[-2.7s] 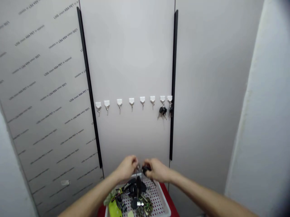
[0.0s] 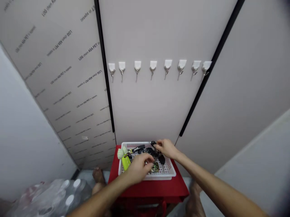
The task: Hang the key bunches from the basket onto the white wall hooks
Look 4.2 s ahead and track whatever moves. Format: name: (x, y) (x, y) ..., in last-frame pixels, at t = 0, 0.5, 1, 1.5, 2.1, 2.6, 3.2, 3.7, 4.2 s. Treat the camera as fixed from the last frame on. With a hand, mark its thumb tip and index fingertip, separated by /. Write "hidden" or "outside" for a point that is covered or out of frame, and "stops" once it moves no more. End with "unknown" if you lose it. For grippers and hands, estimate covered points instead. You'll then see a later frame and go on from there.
key bunch with black strap and lime-green charms: (126, 158) (126, 158) (126, 158) (127, 161) (128, 159) (128, 159) (115, 112) (112, 108) (113, 110)
left hand: (152, 164)/(155, 163) (144, 99)/(148, 114) (139, 108)/(140, 122) (129, 153)/(129, 152) (129, 153)/(130, 151) (136, 145)/(138, 143) (108, 85)/(116, 93) (107, 85)/(113, 91) (110, 85)/(115, 92)
right hand: (155, 145)/(159, 149) (162, 96)/(159, 112) (149, 108)/(149, 123) (133, 160)/(129, 154) (142, 146)/(139, 145) (139, 134)/(138, 136) (113, 71)/(117, 72) (107, 69)/(110, 73) (107, 68)/(105, 70)

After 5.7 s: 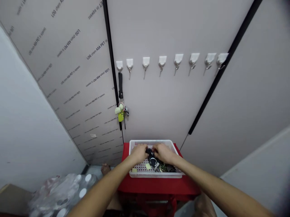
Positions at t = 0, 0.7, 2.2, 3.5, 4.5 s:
bunch of black-headed and silver keys: (151, 156) (146, 132) (131, 83) stops
bunch of brass keys with black fob: (161, 168) (161, 168) (161, 168) (152, 165) (152, 141)
left hand: (147, 154)/(149, 149) (144, 132)/(143, 131) (126, 87)/(127, 82) (148, 148)/(152, 145) (149, 136)/(149, 134)
right hand: (157, 153)/(152, 152) (151, 130)/(147, 131) (136, 76)/(133, 75) (155, 156)/(151, 155) (154, 131)/(152, 133)

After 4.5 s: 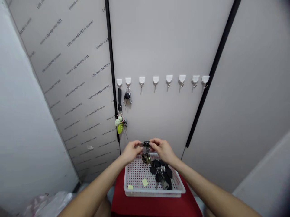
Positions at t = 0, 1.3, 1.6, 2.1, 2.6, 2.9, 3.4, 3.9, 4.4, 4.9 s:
bunch of brass keys with black fob: (146, 153) (141, 99) (141, 104) stops
small bunch of black-headed keys: hidden hidden hidden (156, 168) (148, 155) (153, 131) (154, 94) (155, 97) stops
black-headed keys on a large ring: hidden hidden hidden hidden hidden hidden hidden hidden (160, 176) (156, 160)
left hand: (144, 149)/(144, 146) (138, 99)/(139, 92) (141, 118)/(143, 113) (153, 170)/(157, 164) (151, 151)/(151, 148) (152, 126)/(151, 123) (155, 100)/(155, 92) (153, 125)/(155, 118) (159, 176)/(162, 173) (154, 156)/(156, 156)
right hand: (149, 144)/(147, 146) (143, 86)/(141, 88) (149, 101)/(147, 101) (159, 167)/(154, 164) (153, 152)/(151, 152) (155, 124)/(155, 125) (158, 86)/(156, 86) (164, 109)/(161, 107) (165, 171)/(159, 167) (157, 158)/(155, 159)

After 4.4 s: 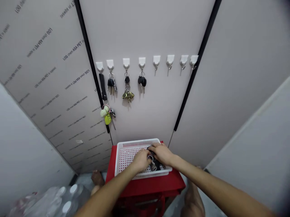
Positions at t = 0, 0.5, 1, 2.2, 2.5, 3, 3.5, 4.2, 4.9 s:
black-headed keys on a large ring: (151, 159) (146, 145) (144, 135) (148, 122) (152, 94) (155, 80) stops
small black key set: hidden hidden hidden (150, 149) (150, 149) (150, 149) (150, 149) (149, 155) (153, 138)
left hand: (149, 159)/(151, 157) (144, 142)/(145, 142) (147, 130)/(146, 128) (143, 124)/(145, 120) (148, 107)/(148, 94) (152, 93)/(151, 81) (148, 143)/(149, 135) (143, 153)/(146, 151) (152, 146)/(153, 140)
right hand: (154, 154)/(149, 151) (146, 144)/(144, 145) (145, 128)/(146, 131) (150, 113)/(151, 116) (153, 81)/(154, 83) (158, 70)/(157, 70) (155, 144)/(151, 143) (154, 149)/(151, 149) (155, 135)/(154, 137)

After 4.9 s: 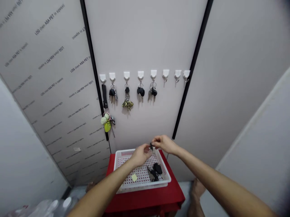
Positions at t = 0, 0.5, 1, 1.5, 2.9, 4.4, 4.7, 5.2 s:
small black key set: (151, 146) (163, 93) (164, 87) stops
key bunch with large black fob: (157, 169) (157, 169) (157, 169) (157, 168) (154, 145) (180, 87) (176, 89) (175, 90)
left hand: (150, 155)/(151, 148) (157, 101)/(157, 94) (162, 99)/(163, 90) (152, 168)/(153, 161) (157, 146)/(158, 146) (180, 101)/(181, 95) (173, 112)/(174, 108) (145, 178)/(149, 171)
right hand: (153, 144)/(153, 146) (165, 87)/(166, 89) (167, 82)/(166, 84) (159, 169)/(154, 162) (153, 142)/(152, 141) (183, 78)/(182, 77) (181, 84)/(178, 82) unknown

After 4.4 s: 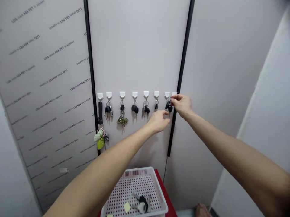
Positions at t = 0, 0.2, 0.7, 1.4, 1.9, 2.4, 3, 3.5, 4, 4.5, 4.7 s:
bunch of black and grey long keys: (141, 204) (141, 204) (141, 201) (139, 176) (148, 162) (161, 147) (177, 104) (173, 107) stops
left hand: (169, 120)/(169, 115) (164, 131)/(164, 126) (137, 205)/(142, 197) (138, 171)/(137, 170) (142, 155)/(142, 153) (151, 147)/(155, 146) (177, 138)/(182, 132) (145, 157)/(147, 152) (124, 134)/(114, 116) (124, 137)/(118, 119) (102, 124)/(99, 117)

